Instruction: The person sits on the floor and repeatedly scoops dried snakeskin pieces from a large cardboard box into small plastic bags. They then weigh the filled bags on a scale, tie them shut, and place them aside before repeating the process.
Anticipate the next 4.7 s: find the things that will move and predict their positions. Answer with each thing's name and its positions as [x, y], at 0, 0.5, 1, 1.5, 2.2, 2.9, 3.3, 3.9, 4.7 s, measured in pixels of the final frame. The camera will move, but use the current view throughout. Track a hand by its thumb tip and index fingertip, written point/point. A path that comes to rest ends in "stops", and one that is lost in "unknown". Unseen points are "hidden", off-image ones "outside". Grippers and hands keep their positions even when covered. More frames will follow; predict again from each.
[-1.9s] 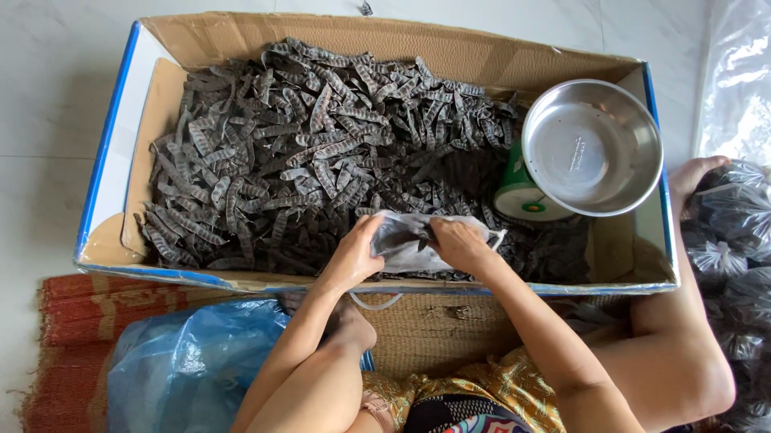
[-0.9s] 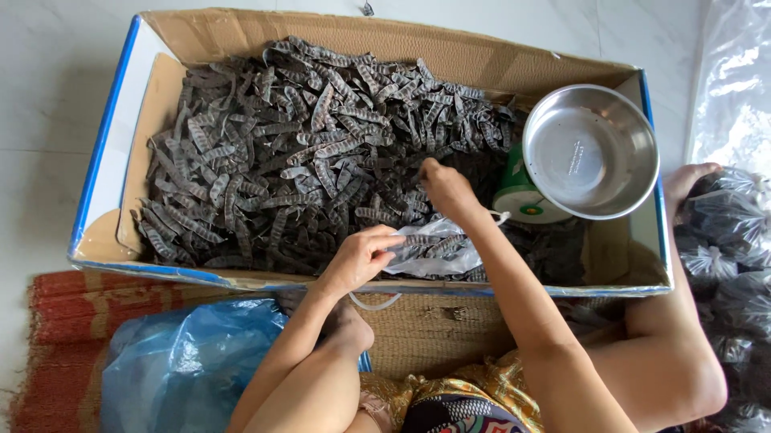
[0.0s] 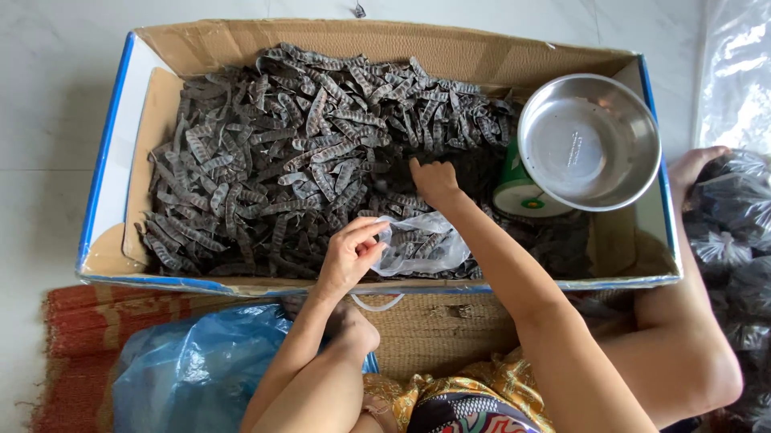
handful of dark dried pieces: hidden [442, 141] [428, 209] [411, 237] hidden hidden hidden hidden hidden
handful of dark dried pieces: hidden hidden hidden hidden hidden [336, 158] [370, 150] [368, 149] [435, 179]
left hand: [383, 246]/[387, 223] [385, 247]/[385, 212] [381, 246]/[378, 209] [371, 233]/[377, 206] [379, 240]/[383, 256] [379, 238]/[377, 258] [378, 235]/[377, 254] [378, 233]/[379, 251] [368, 222]/[374, 239]
right hand: [421, 191]/[417, 167] [444, 161]/[448, 147] [426, 226]/[427, 216] [424, 252]/[418, 218] [425, 240]/[421, 211] [353, 167]/[351, 153] [369, 168]/[376, 162] [370, 166]/[375, 142] [426, 201]/[423, 198]

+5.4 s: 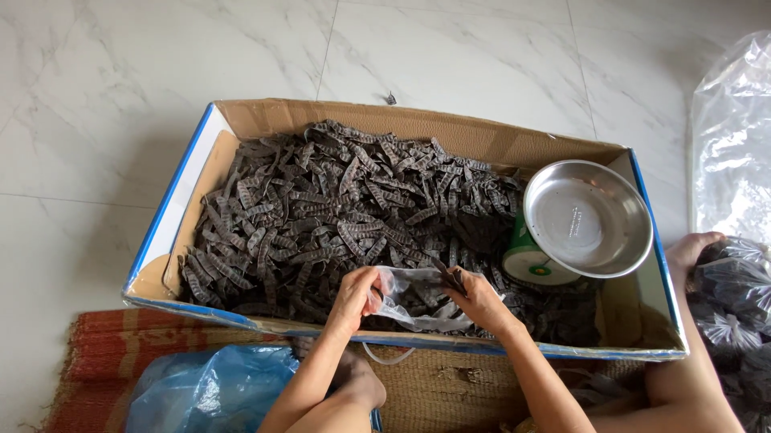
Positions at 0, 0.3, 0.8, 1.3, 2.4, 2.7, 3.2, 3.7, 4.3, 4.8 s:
small clear plastic bag: [419, 300] [418, 299] [431, 300] [435, 309] [435, 309] [435, 310] [442, 296] [428, 295] [439, 298] [439, 304]
handful of dark dried pieces: [447, 279] [442, 289] [440, 300] hidden hidden hidden hidden hidden hidden hidden
handful of dark dried pieces: hidden hidden hidden hidden [365, 242] [378, 240] [459, 216] [432, 290] hidden hidden
left hand: [374, 268]/[383, 279] [373, 268]/[381, 280] [387, 281]/[390, 296] [397, 296]/[399, 307] [399, 293]/[397, 307] [396, 290]/[396, 304] [388, 263]/[397, 273] [383, 261]/[391, 271] [397, 288]/[400, 301] [400, 295]/[400, 310]
right hand: [443, 291]/[444, 282] [447, 304]/[448, 293] [461, 327]/[453, 279] [369, 236]/[369, 231] [373, 254]/[378, 240] [386, 249]/[390, 235] [450, 211]/[453, 219] [435, 296]/[448, 291] [416, 233]/[407, 230] [408, 256]/[413, 239]

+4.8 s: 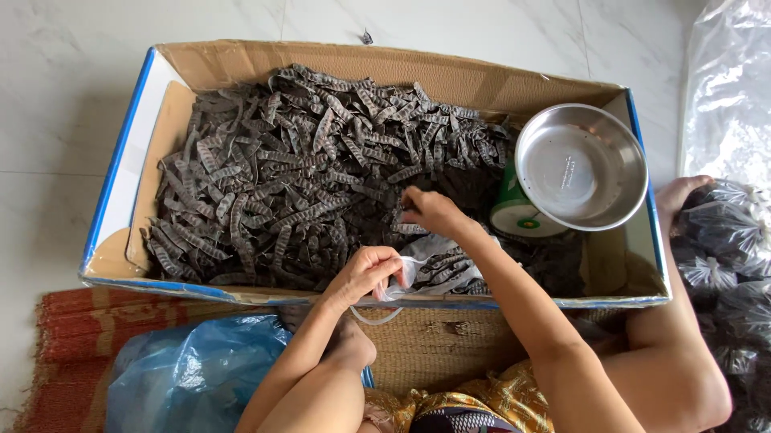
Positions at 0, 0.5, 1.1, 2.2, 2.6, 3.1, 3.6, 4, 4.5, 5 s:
small clear plastic bag: [441, 268] [441, 267] [429, 265] [423, 256] [440, 266] [438, 261] [441, 253] [434, 258] [423, 251] [431, 255]
handful of dark dried pieces: [400, 204] [408, 188] [383, 182] [422, 253] hidden hidden hidden hidden hidden hidden
handful of dark dried pieces: hidden hidden hidden hidden hidden [406, 209] [373, 203] [384, 187] [423, 244] hidden
left hand: [400, 261]/[400, 277] [397, 260]/[399, 275] [393, 251]/[396, 267] [375, 232]/[384, 240] [401, 258]/[406, 270] [399, 258]/[404, 270] [397, 255]/[401, 269] [396, 253]/[402, 266] [374, 230]/[386, 236] [376, 229]/[385, 237]
right hand: [404, 219]/[409, 201] [418, 208]/[422, 194] [387, 203]/[389, 185] [446, 272]/[440, 250] [403, 212]/[408, 190] [409, 218]/[414, 209] [362, 217]/[385, 178] [392, 201]/[397, 187] [423, 250]/[427, 216] [454, 249]/[460, 241]

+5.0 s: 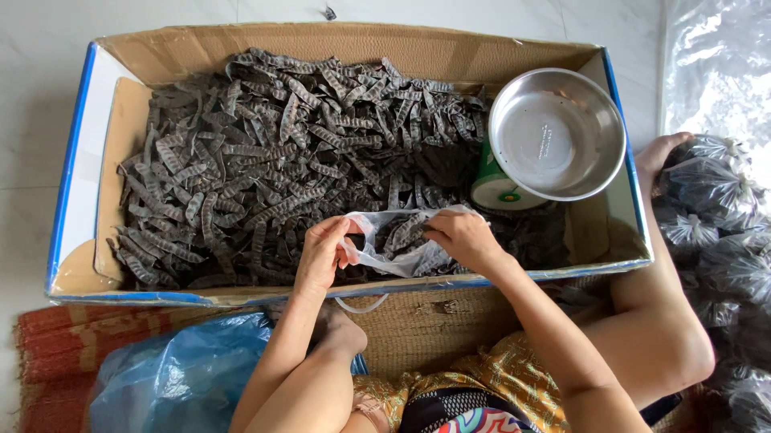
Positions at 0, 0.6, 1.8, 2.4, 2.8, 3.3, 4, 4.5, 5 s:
handful of dark dried pieces: hidden hidden [438, 151] [422, 166] [423, 140] [403, 240] hidden hidden hidden
left hand: [344, 220]/[355, 227] [347, 224]/[356, 229] [348, 225]/[357, 235] [353, 232]/[363, 241] [342, 225]/[355, 231] [344, 226]/[356, 234] [350, 233]/[362, 243] [351, 230]/[364, 237] [355, 235]/[370, 237]
right hand: [426, 235]/[432, 226] [423, 183]/[423, 177] [429, 148]/[433, 147] [419, 177]/[430, 159] [415, 155]/[414, 147] [422, 257]/[415, 231] [392, 196]/[400, 181] [407, 162]/[412, 147] [379, 169]/[385, 163]

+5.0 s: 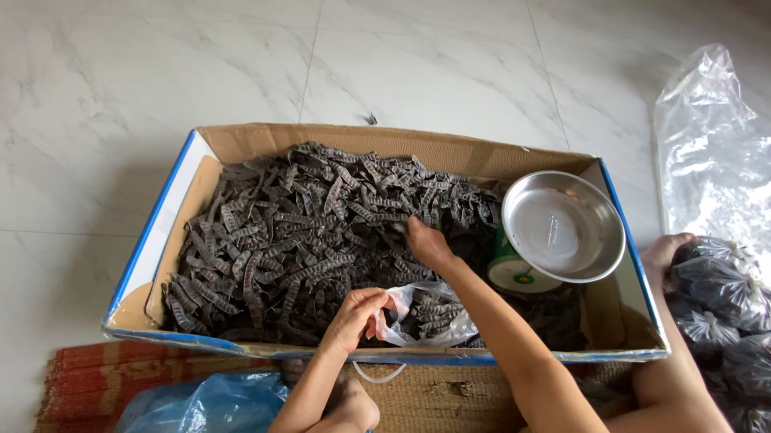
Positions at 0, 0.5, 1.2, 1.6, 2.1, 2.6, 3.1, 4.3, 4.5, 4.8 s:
small clear plastic bag: [425, 314] [418, 315] [430, 312] [419, 306] [425, 308] [377, 288] [356, 282] [372, 291] [372, 295] [368, 280]
large cardboard box with blue edges: [388, 249] [388, 249] [388, 249] [388, 249] [388, 249] [388, 249] [388, 249] [406, 239] [395, 249] [402, 231]
handful of dark dried pieces: hidden [386, 236] [422, 234] [414, 275] [432, 303] hidden hidden hidden hidden hidden
left hand: [383, 294]/[396, 298] [382, 293]/[393, 304] [371, 289]/[384, 295] [367, 281]/[379, 284] [370, 285]/[382, 292] [311, 271]/[327, 278] [284, 270]/[300, 261] [303, 274]/[321, 265] [302, 273]/[320, 265] [296, 261]/[315, 253]
right hand: [405, 235]/[411, 230] [394, 243]/[394, 231] [435, 243]/[437, 234] [423, 289]/[415, 283] [458, 306]/[450, 294] [421, 306]/[405, 258] [437, 305]/[443, 259] [434, 370]/[440, 358] [439, 372]/[440, 367] [430, 360]/[436, 348]

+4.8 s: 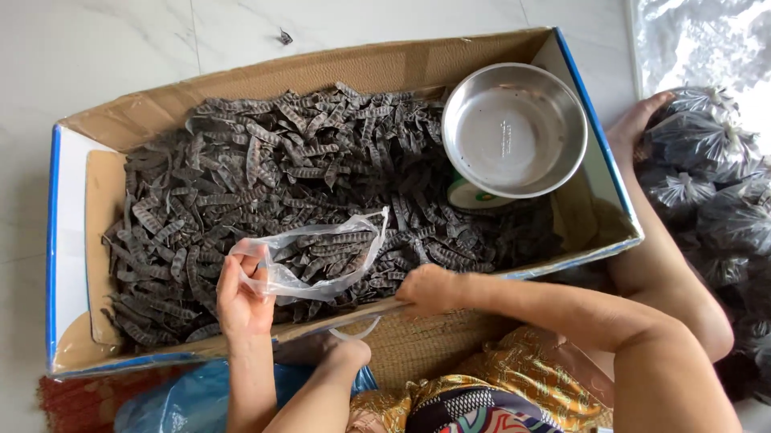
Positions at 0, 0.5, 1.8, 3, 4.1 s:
small clear plastic bag: [316, 259] [317, 262] [290, 268] [310, 272] [302, 268]
handful of dark dried pieces: hidden [368, 169] [290, 263] hidden hidden
left hand: [226, 259]/[247, 245] [229, 264]/[248, 249] [250, 277]/[237, 249] [253, 277]/[241, 253] [239, 273]/[228, 248]
right hand: [400, 321]/[407, 305] [362, 179]/[384, 149] [317, 277]/[294, 248] [408, 253]/[401, 245] [400, 249]/[405, 220]

